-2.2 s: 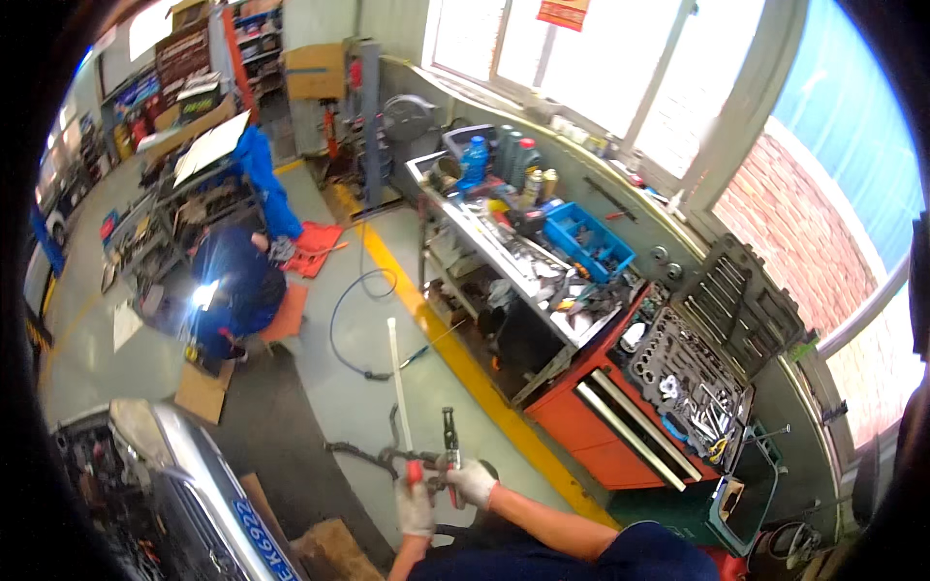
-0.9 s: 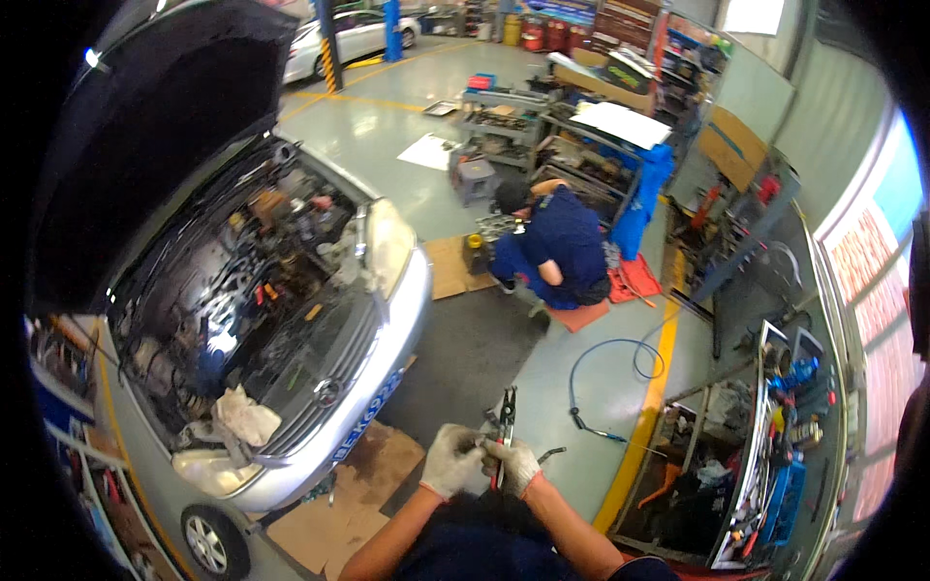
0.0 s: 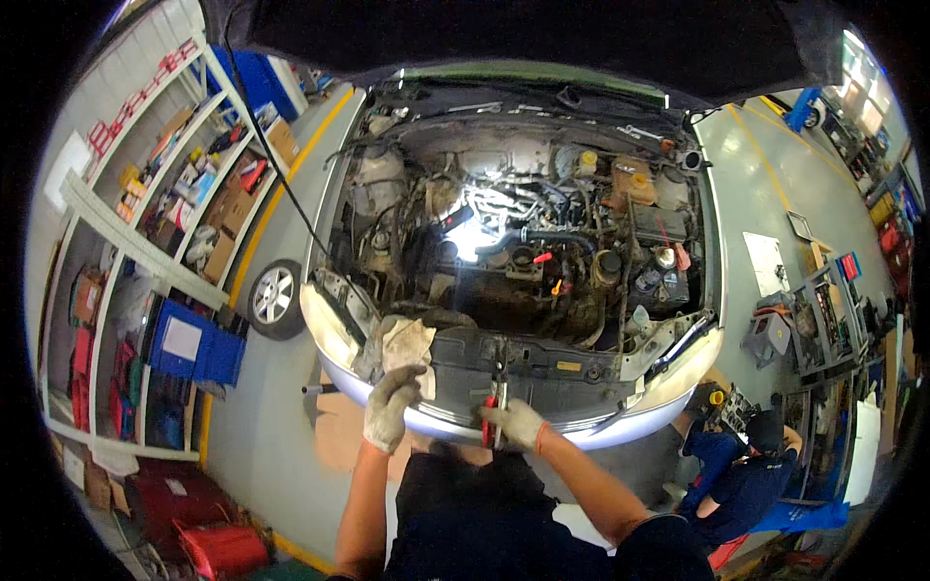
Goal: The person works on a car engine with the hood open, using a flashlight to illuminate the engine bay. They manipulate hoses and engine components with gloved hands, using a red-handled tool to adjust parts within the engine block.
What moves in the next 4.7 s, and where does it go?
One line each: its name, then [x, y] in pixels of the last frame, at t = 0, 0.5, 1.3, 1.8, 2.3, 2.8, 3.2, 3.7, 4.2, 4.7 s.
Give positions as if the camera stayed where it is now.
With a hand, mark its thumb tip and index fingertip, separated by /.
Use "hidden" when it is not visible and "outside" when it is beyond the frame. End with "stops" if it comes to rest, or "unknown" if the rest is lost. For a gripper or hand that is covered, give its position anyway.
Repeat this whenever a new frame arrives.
red-handled pliers: [497, 404] [472, 387] [470, 383] [470, 389] [476, 397] [508, 376] [486, 379] [482, 384] [479, 387] [490, 392]
small metal hose clamp: hidden hidden [451, 337] [446, 348] [456, 348] [458, 346] [460, 344] [463, 342] [459, 346] [467, 353]
left hand: [410, 390]/[420, 373] [431, 339]/[441, 336] [436, 327]/[445, 337] [434, 339]/[436, 350] [435, 334]/[443, 340] [418, 331]/[431, 333] [435, 304]/[441, 308] [447, 320]/[447, 322] [447, 330]/[446, 330] [458, 343]/[455, 342]
right hand: [483, 416]/[483, 421] [481, 418]/[475, 405] [476, 409]/[477, 402] [477, 412]/[478, 408] [478, 406]/[483, 409] [499, 368]/[487, 363] [493, 401]/[499, 406] [488, 414]/[489, 410] [486, 419]/[484, 415] [498, 435]/[490, 423]

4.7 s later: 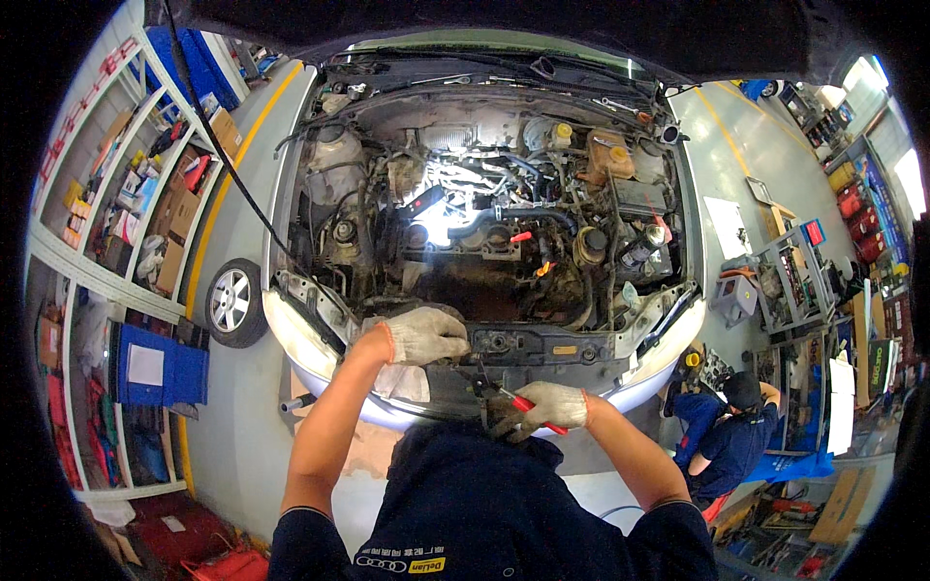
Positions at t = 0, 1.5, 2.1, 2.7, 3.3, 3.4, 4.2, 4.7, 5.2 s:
red-handled pliers: [503, 395] [478, 395] [507, 241] [490, 205] [479, 195] [482, 193] [492, 172] [473, 172] hidden
black branched coolant hose: [522, 212] [522, 212] [522, 212] [494, 223] [491, 203] [494, 202] [494, 199] [507, 205] [498, 206]
small metal hose clamp: [474, 357] [450, 367] [484, 227] [460, 212] [457, 204] [459, 202] [470, 194] [475, 193] hidden
left hand: [464, 349]/[458, 347] [432, 302]/[434, 312] [460, 269]/[462, 277] [469, 235]/[461, 248] [478, 210]/[461, 215] [481, 206]/[464, 212] [467, 208]/[459, 206] [466, 221]/[460, 221] [468, 220]/[464, 218]
right hand: [520, 440]/[505, 427] [491, 431]/[493, 428] [522, 268]/[528, 255] [515, 212]/[517, 205] [510, 198]/[510, 195] [511, 199]/[512, 192] [508, 170]/[509, 170] [497, 169]/[487, 169] [504, 178]/[495, 171]

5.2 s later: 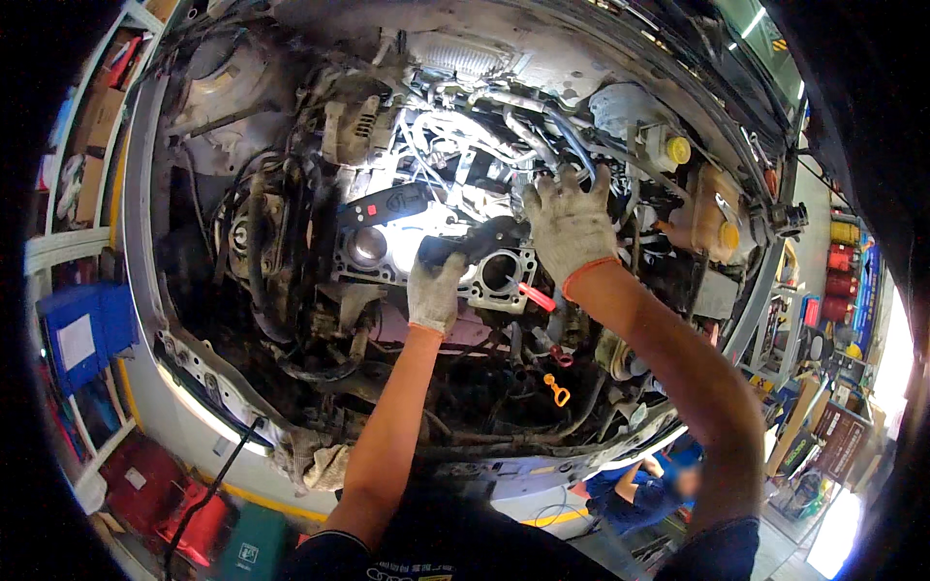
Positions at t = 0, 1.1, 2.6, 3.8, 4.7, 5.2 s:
black branched coolant hose: [514, 229] [536, 239] hidden [516, 257] [506, 234] [499, 219]
left hand: [457, 253]/[449, 238] [406, 242]/[401, 255] [423, 235]/[419, 217] [436, 240]/[435, 223] [424, 238]/[419, 224] [428, 240]/[426, 226]
right hand: [548, 212]/[533, 182] [475, 273]/[483, 256] [441, 194]/[444, 186] [419, 199]/[421, 196] [423, 205]/[424, 205] [418, 206]/[423, 207]

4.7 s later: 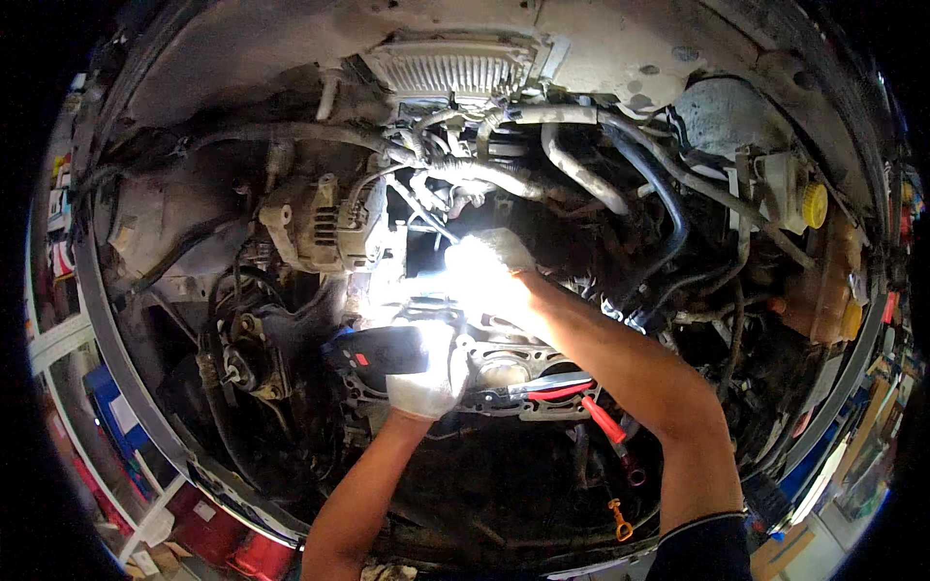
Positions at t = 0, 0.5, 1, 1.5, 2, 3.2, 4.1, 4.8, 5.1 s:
black flashlight with red button: [381, 350] [399, 348] [416, 348] [447, 345] [441, 344] [458, 355] [408, 350] stops
black branched coolant hose: [573, 302] [563, 290] hidden hidden hidden [615, 327] [512, 280] stops
left hand: [460, 345]/[450, 328] [465, 347]/[460, 328] [479, 354]/[475, 334] [494, 353]/[488, 342] [498, 357]/[493, 337] [496, 356]/[485, 347] [470, 350]/[461, 333] [472, 346]/[460, 346] [477, 344]/[462, 344]
right hand: [459, 280]/[461, 277] [453, 281]/[460, 279] [466, 284]/[474, 281] [434, 304]/[441, 301] [461, 283]/[471, 280] [491, 281]/[498, 279] [494, 273]/[501, 274] [488, 287]/[495, 287] [483, 281]/[489, 281]

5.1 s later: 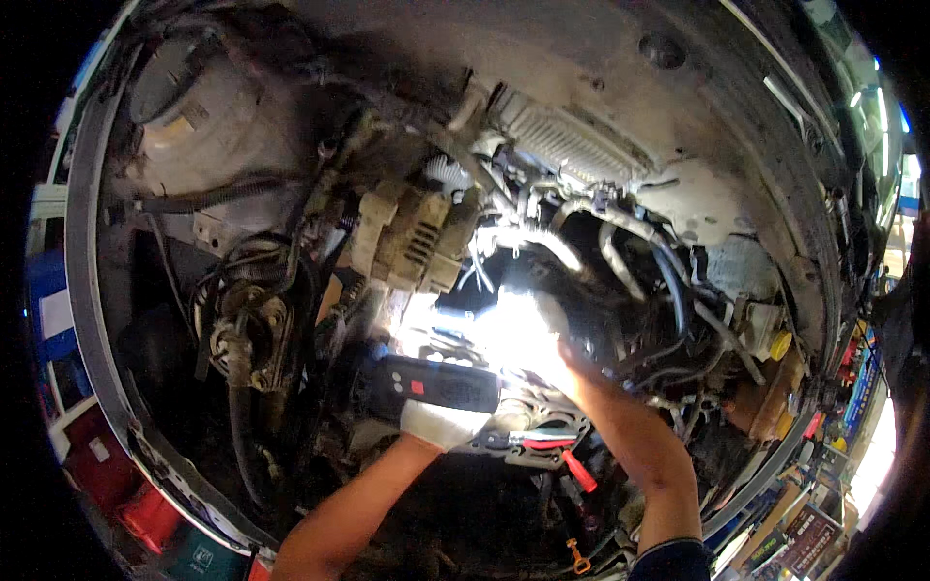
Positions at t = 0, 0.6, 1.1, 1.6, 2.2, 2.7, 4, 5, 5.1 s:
black flashlight with red button: [434, 385] [434, 386] [423, 375] [419, 358] [425, 337] [423, 320] [415, 332] [422, 378] [409, 368]
black branched coolant hose: [514, 337] [513, 339] [507, 332] [530, 322] [566, 348] [573, 352] [564, 358] hidden hidden
left hand: [493, 388]/[479, 385] [474, 384]/[464, 374] [435, 368]/[449, 355] [479, 384]/[471, 363] [485, 385]/[479, 362] [483, 377]/[480, 356] [475, 379]/[471, 353] [463, 384]/[467, 363] [473, 386]/[477, 366]
right hand: [495, 328]/[497, 329] [481, 339]/[484, 331] [482, 326]/[484, 317] [522, 299]/[521, 293] [597, 397]/[614, 389] [600, 407]/[615, 396] [610, 400]/[626, 398] [463, 258]/[478, 232] [464, 254]/[479, 232]

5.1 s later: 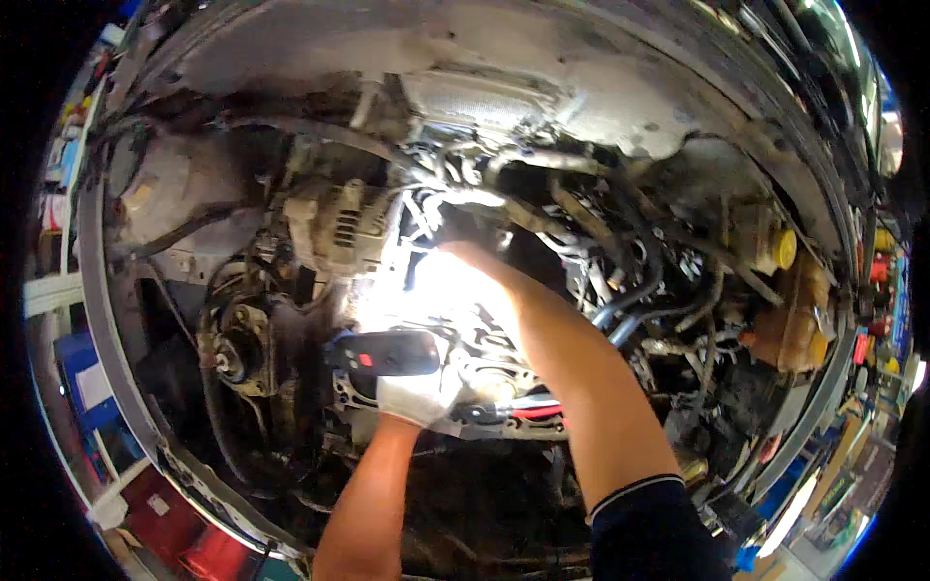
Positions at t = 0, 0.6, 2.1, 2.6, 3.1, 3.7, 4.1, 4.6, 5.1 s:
black branched coolant hose: hidden hidden [552, 329] [520, 324] [459, 309] hidden hidden hidden [458, 310]
right hand: [437, 242]/[449, 218] [432, 312]/[425, 290] [504, 297]/[503, 288] [464, 281]/[466, 271] [428, 241]/[434, 234] [427, 271]/[426, 271] [428, 263]/[429, 263] [426, 258]/[430, 253] [441, 242]/[444, 241]

